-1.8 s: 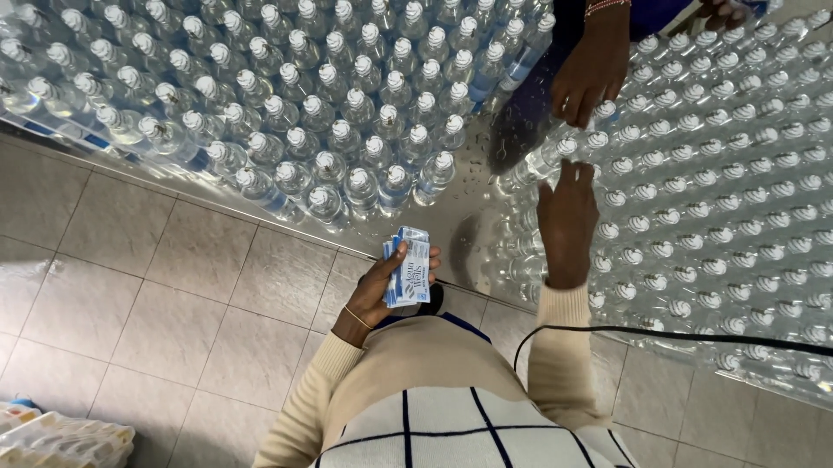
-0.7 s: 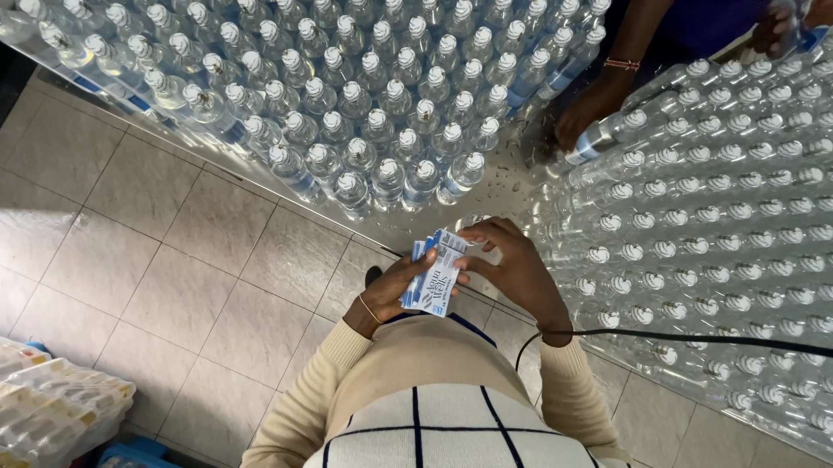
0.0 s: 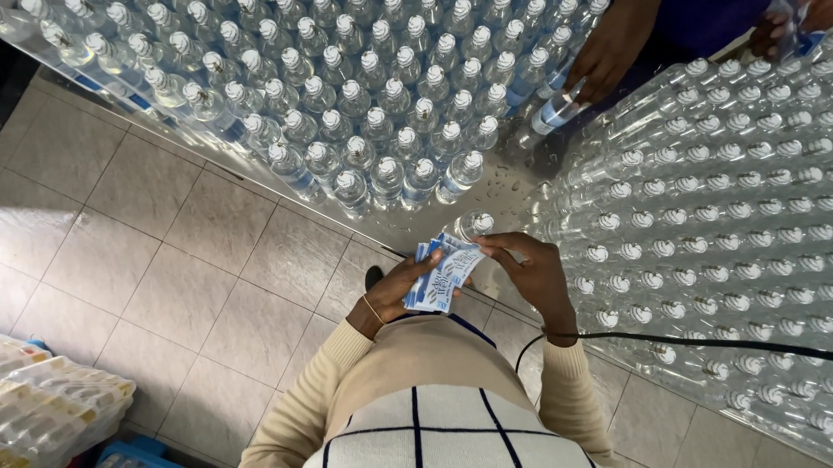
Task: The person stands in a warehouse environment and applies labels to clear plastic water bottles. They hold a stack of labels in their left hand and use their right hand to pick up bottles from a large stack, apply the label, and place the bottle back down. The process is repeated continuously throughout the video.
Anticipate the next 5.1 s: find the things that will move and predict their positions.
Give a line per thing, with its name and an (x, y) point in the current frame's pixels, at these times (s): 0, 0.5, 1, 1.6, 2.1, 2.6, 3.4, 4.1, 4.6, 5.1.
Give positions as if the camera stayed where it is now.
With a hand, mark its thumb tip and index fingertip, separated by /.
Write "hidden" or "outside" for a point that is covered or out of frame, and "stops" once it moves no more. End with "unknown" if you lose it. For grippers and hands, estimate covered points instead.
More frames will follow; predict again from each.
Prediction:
stack of blue and white labels: (436, 277) (440, 242) (436, 239) (412, 250) (402, 251) (393, 254) (390, 256) (399, 256) (401, 256) (436, 260)
clear water bottle with white cap: (471, 227) (471, 227) (471, 227) (478, 218) (464, 228) (465, 226) (478, 175) (480, 165) (507, 136) (507, 136)
blue and white sleeve label: (456, 261) (480, 240) (485, 224) (482, 218) (455, 232) (454, 229) (472, 181) (476, 170) (500, 145) (500, 145)
left hand: (446, 251)/(458, 264) (433, 217)/(462, 219) (433, 214)/(457, 216) (408, 224)/(431, 225) (393, 225)/(418, 225) (383, 229)/(408, 227) (380, 231)/(407, 231) (391, 231)/(416, 233) (393, 229)/(417, 231) (432, 236)/(459, 244)
right hand: (482, 248)/(478, 238) (504, 222)/(505, 216) (508, 230)/(506, 216) (476, 240)/(507, 199) (456, 246)/(478, 210) (453, 254)/(462, 225) (450, 204)/(464, 198) (469, 187)/(486, 182) (500, 238)/(500, 226) (550, 269)/(567, 272)

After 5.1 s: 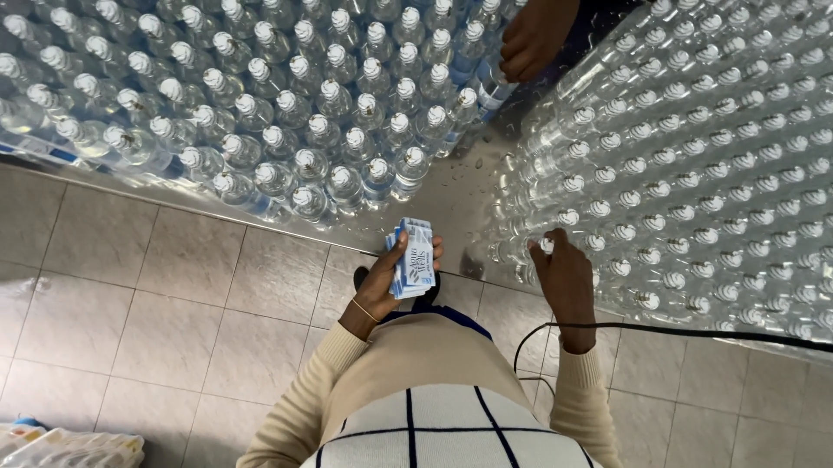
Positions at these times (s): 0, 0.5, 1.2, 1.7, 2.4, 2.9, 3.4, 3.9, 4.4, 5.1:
stack of blue and white labels: (413, 259) (419, 273) (426, 278) (418, 261) (402, 255) (386, 260) (375, 264) (375, 264) (381, 261) (417, 267)
clear water bottle with white cap: (526, 248) (453, 222) (451, 224) (451, 224) (450, 221) (442, 222) (442, 221) (441, 201) (441, 168) (441, 168)
blue and white sleeve label: hidden (425, 272) (440, 268) (453, 226) (450, 221) (434, 227) (432, 225) (436, 205) (436, 177) (436, 177)
left hand: (404, 236)/(433, 238) (417, 245)/(445, 251) (432, 250)/(454, 256) (415, 237)/(438, 239) (399, 234)/(420, 231) (378, 239)/(402, 238) (365, 241)/(390, 237) (364, 242)/(390, 239) (370, 237)/(395, 236) (414, 241)/(440, 249)
right hand: (527, 244)/(544, 242) (447, 220)/(463, 207) (457, 248)/(454, 234) (477, 212)/(474, 205) (467, 235)/(470, 210) (436, 241)/(456, 207) (435, 245)/(447, 216) (431, 223)/(446, 194) (454, 206)/(473, 168) (490, 220)/(505, 213)

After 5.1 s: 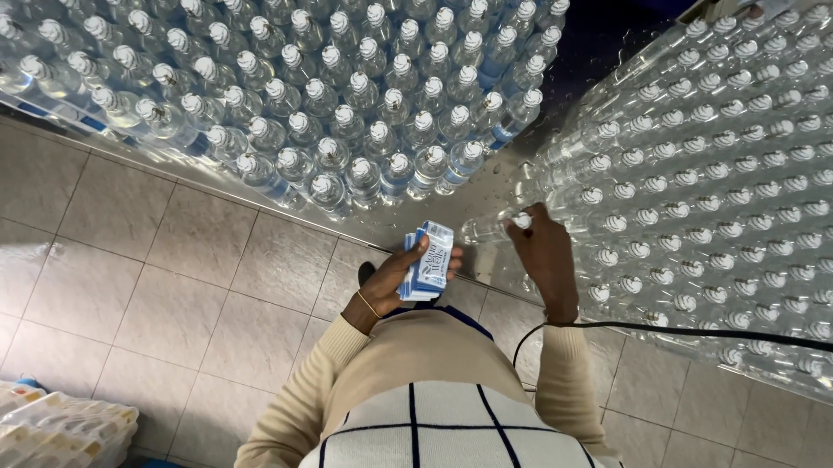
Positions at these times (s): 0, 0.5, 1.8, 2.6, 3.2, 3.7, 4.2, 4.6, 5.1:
stack of blue and white labels: (428, 261) (435, 276) (425, 257) (406, 256) (393, 261) (393, 260) (416, 262) (434, 273) (449, 285)
clear water bottle with white cap: (495, 227) (466, 227) (466, 227) (461, 226) (457, 223) (447, 197) stops
clear water bottle with white cap: hidden hidden hidden hidden hidden hidden (537, 214) (485, 236) (485, 239)
blue and white sleeve label: (435, 259) (444, 272) (470, 224) (455, 228) (446, 227) (441, 203) stops
blue and white sleeve label: hidden hidden hidden hidden hidden hidden hidden (445, 273) (466, 283)
left hand: (428, 235)/(452, 246) (446, 252)/(468, 264) (424, 232)/(445, 237) (402, 232)/(426, 234) (385, 237)/(410, 240) (389, 234)/(413, 241) (415, 237)/(439, 245) (438, 252)/(463, 260) (462, 264)/(479, 269)
right hand: (506, 222)/(520, 217) (455, 261)/(453, 229) (496, 219)/(496, 209) (459, 241)/(479, 203) (448, 242)/(465, 211) (470, 224)/(489, 193) (544, 211)/(560, 207) (484, 238)/(498, 218) (482, 259)/(483, 235)

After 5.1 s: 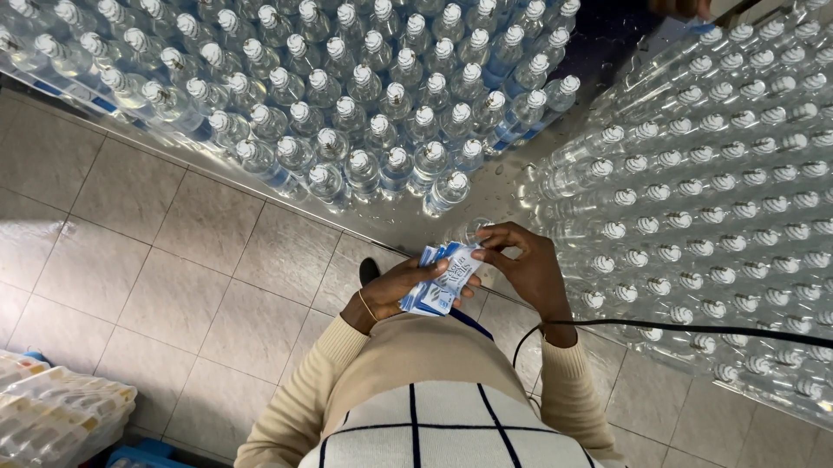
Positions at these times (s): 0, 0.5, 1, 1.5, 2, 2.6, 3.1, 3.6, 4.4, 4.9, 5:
stack of blue and white labels: (439, 279) (427, 269) (426, 261) (420, 258) (405, 259) (394, 260) (349, 271) (374, 263) (419, 266) (443, 277) (447, 280)
clear water bottle with white cap: (476, 235) (476, 235) (476, 235) (479, 232) (469, 235) (459, 234) (381, 219) (355, 202) stops
clear water bottle with white cap: hidden hidden hidden hidden hidden hidden hidden hidden (508, 210) (489, 228) (489, 228)
blue and white sleeve label: (449, 276) (483, 252) (480, 239) (480, 232) (458, 237) (450, 236) (382, 224) (358, 210) stops
blue and white sleeve label: hidden hidden hidden hidden hidden hidden hidden hidden (424, 262) (455, 275) (460, 277)
left hand: (452, 260)/(470, 266) (434, 247)/(454, 254) (430, 237)/(452, 246) (424, 232)/(445, 241) (407, 231)/(431, 242) (395, 233)/(421, 241) (343, 245)/(371, 249) (374, 236)/(397, 250) (423, 241)/(446, 255) (458, 259)/(476, 274) (460, 263)/(478, 276)
right hand: (474, 255)/(476, 232) (500, 241)/(496, 231) (505, 231)/(501, 217) (466, 251)/(495, 211) (452, 251)/(474, 225) (444, 251)/(465, 229) (376, 238)/(393, 210) (449, 230)/(457, 212) (518, 200)/(535, 199) (469, 258)/(474, 232) (475, 263)/(479, 240)

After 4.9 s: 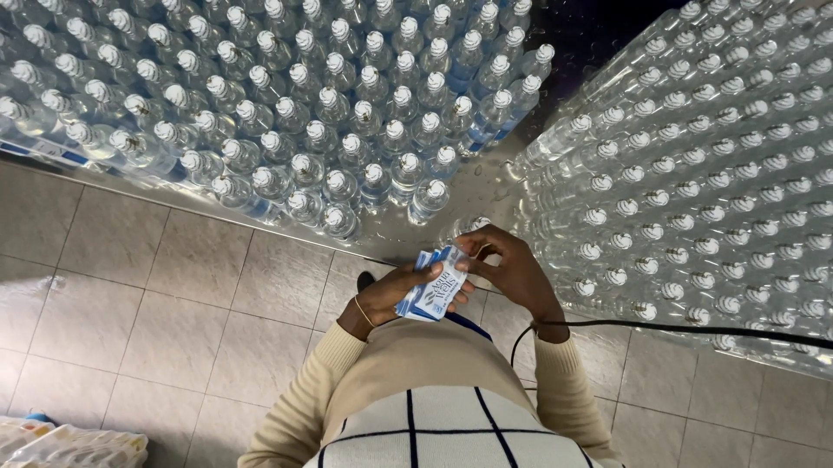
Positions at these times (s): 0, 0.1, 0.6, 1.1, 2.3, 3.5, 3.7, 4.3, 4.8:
stack of blue and white labels: (432, 285) (436, 287) (432, 283) (422, 276) (391, 279) (391, 284) (409, 286) (416, 286) (428, 296)
clear water bottle with white cap: (471, 230) (471, 230) (471, 230) (471, 230) (459, 230) (369, 216) stops
clear water bottle with white cap: hidden hidden hidden hidden hidden hidden (552, 282) (460, 234) (450, 233)
blue and white sleeve label: (440, 283) (445, 284) (462, 261) (471, 229) (449, 233) (370, 225) stops
blue and white sleeve label: hidden hidden hidden hidden hidden hidden hidden (423, 284) (437, 297)
left hand: (445, 265)/(464, 277) (447, 269)/(467, 279) (436, 262)/(458, 277) (426, 252)/(447, 262) (391, 253)/(414, 261) (391, 257)/(418, 271) (415, 261)/(438, 274) (421, 261)/(442, 272) (440, 279)/(459, 286)
right hand: (456, 263)/(457, 236) (462, 267)/(463, 243) (485, 249)/(482, 237) (496, 229)/(496, 218) (446, 251)/(461, 229) (538, 262)/(552, 251) (560, 282)/(584, 283) (452, 233)/(471, 227) (445, 278)/(446, 243)

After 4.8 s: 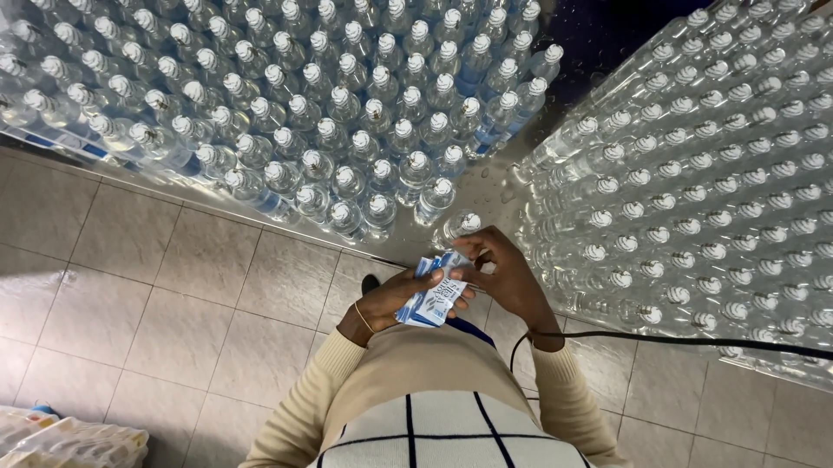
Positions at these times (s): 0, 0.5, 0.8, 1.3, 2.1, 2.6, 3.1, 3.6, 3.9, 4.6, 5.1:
stack of blue and white labels: (433, 290) (432, 285) (422, 277) (420, 261) (400, 265) (388, 269) (374, 275) (376, 274) (405, 273) (434, 266) (454, 277)
clear water bottle with white cap: (457, 230) (457, 230) (457, 230) (457, 230) (451, 225) (450, 229) (423, 230) (410, 204) stops
clear water bottle with white cap: hidden hidden hidden hidden hidden (559, 140) (559, 140) (559, 140) (559, 140) (490, 219) (488, 225)
blue and white sleeve label: (442, 289) (445, 274) (448, 255) (469, 226) (449, 228) (441, 233) (416, 236) (406, 213) stops
left hand: (446, 272)/(465, 282) (441, 265)/(457, 275) (433, 246)/(452, 261) (423, 236)/(446, 247) (399, 238)/(426, 247) (382, 245)/(409, 251) (367, 248)/(396, 256) (373, 244)/(401, 255) (404, 251)/(429, 261) (438, 239)/(462, 254) (463, 258)/(483, 270)
right hand: (451, 272)/(453, 238) (465, 264)/(465, 239) (479, 238)/(476, 230) (489, 217)/(488, 206) (453, 247)/(477, 199) (439, 251)/(456, 224) (422, 249)/(443, 224) (425, 232)/(434, 230) (543, 161)/(580, 140) (496, 216)/(507, 204) (474, 264)/(474, 237)

